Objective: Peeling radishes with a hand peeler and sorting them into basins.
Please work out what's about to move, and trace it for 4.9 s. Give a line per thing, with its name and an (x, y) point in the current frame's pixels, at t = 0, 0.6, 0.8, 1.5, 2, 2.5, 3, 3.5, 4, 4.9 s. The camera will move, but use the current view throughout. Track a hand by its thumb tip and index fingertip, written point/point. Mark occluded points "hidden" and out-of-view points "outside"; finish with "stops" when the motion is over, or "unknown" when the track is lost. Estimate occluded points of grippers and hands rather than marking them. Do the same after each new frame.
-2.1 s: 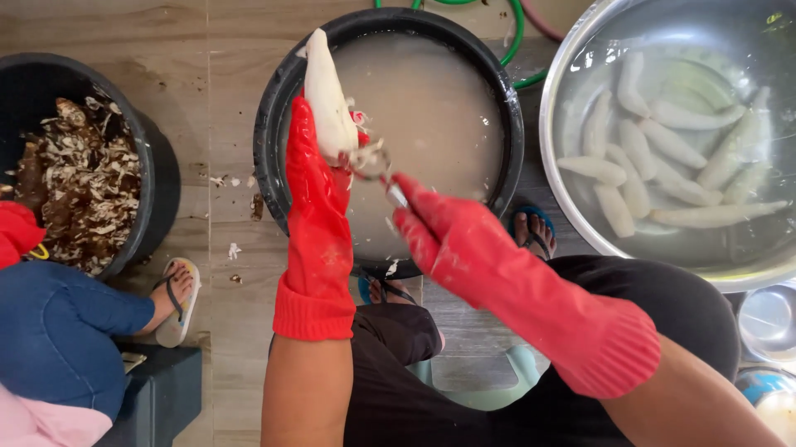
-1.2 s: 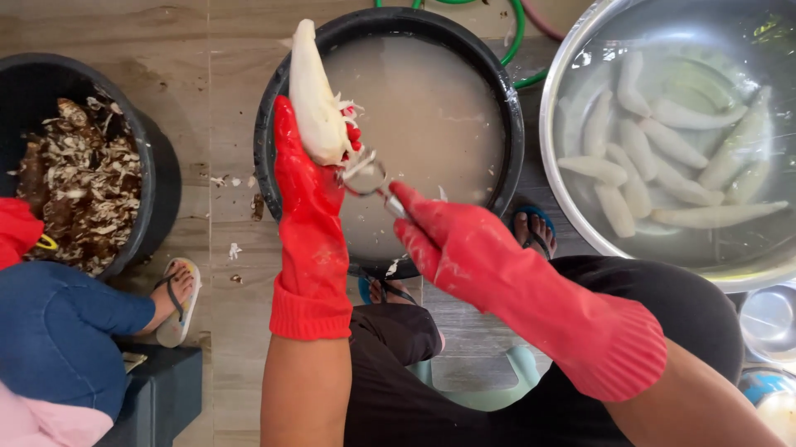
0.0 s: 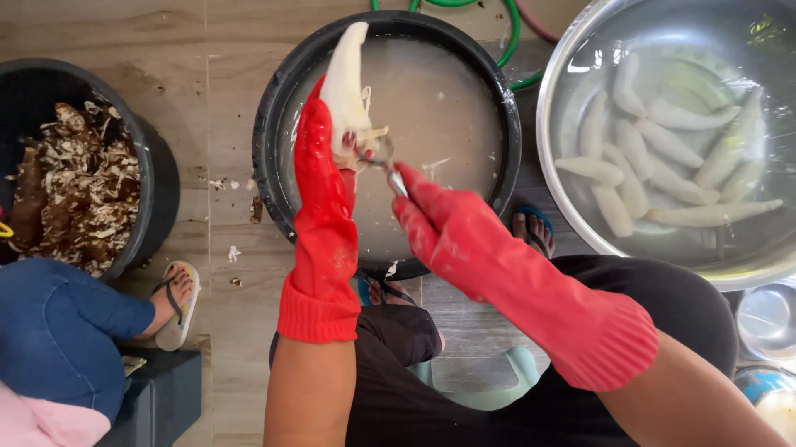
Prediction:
white peeled radish: (346, 97) (349, 91) (333, 97) (349, 97) (327, 92) (310, 107) (299, 111) (303, 119) (295, 119) (292, 118)
metal hand peeler: (387, 166) (400, 136) (377, 160) (386, 141) (399, 129) (384, 149) (369, 158) (369, 170) (382, 144) (375, 137)
left hand: (322, 109)/(333, 79) (331, 104)/(329, 72) (315, 106)/(318, 77) (324, 106)/(323, 77) (306, 104)/(326, 78) (298, 112)/(336, 93) (312, 106)/(304, 95) (311, 110)/(310, 103) (278, 112)/(289, 104) (264, 108)/(250, 74)
right hand: (413, 183)/(401, 160) (421, 186)/(414, 140) (406, 177)/(402, 153) (419, 179)/(410, 137) (423, 179)/(415, 130) (400, 195)/(395, 155) (393, 207)/(387, 168) (392, 212)/(386, 168) (399, 187)/(393, 152) (385, 190)/(383, 144)

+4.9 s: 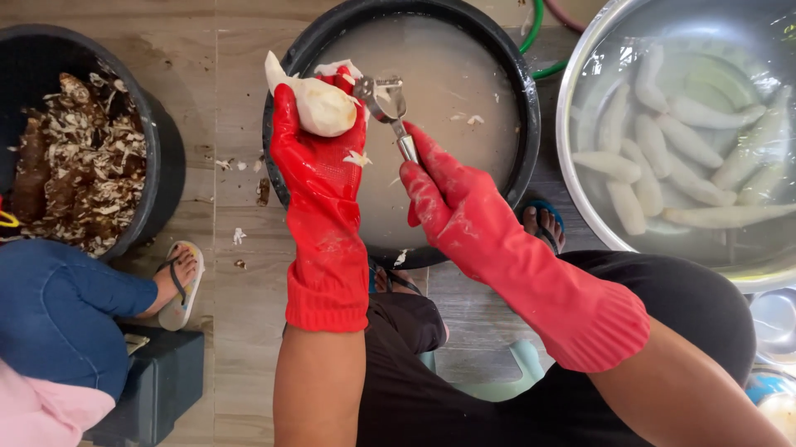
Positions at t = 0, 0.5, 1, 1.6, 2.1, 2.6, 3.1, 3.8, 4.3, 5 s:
white peeled radish: (311, 99) (301, 91) (374, 81) (349, 74) (326, 78) (404, 100) (373, 86) (347, 88) (328, 88) (320, 103)
metal hand peeler: (397, 123) (378, 168) (422, 96) (397, 152) (422, 119) (446, 73) (429, 117) (390, 129) (382, 148) (379, 162)
left hand: (283, 88)/(268, 52) (266, 82)/(320, 69) (350, 88)/(361, 74) (326, 76)/(324, 51) (298, 20)/(330, 57) (383, 93)/(382, 64) (347, 87)/(341, 59) (323, 81)/(343, 48) (298, 86)/(338, 75) (287, 100)/(330, 92)
right hand: (406, 179)/(404, 131) (406, 207)/(393, 167) (436, 151)/(431, 111) (418, 198)/(413, 151) (445, 171)/(436, 126) (456, 122)/(460, 90) (444, 166)/(443, 134) (418, 177)/(410, 133) (411, 195)/(400, 147) (418, 221)/(403, 167)

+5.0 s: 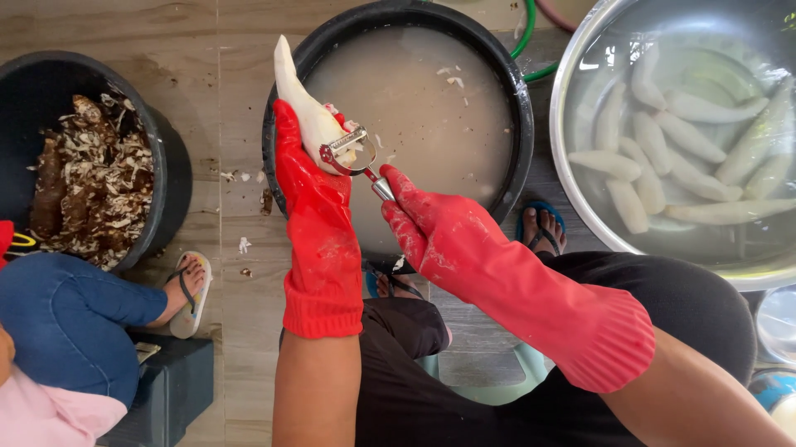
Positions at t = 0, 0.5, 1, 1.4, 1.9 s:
white peeled radish: (311, 114) (283, 112) (315, 107) (316, 105) (322, 83)
metal hand peeler: (367, 170) (410, 163) (448, 184) (399, 104) (379, 130)
left hand: (278, 113)/(321, 104) (254, 103)/(288, 91) (304, 101)/(328, 95) (283, 93)/(325, 86) (303, 86)/(315, 67)
right hand: (406, 227)/(391, 174) (432, 163)/(434, 174) (459, 211)/(459, 211) (410, 133)/(412, 108) (406, 165)/(398, 136)

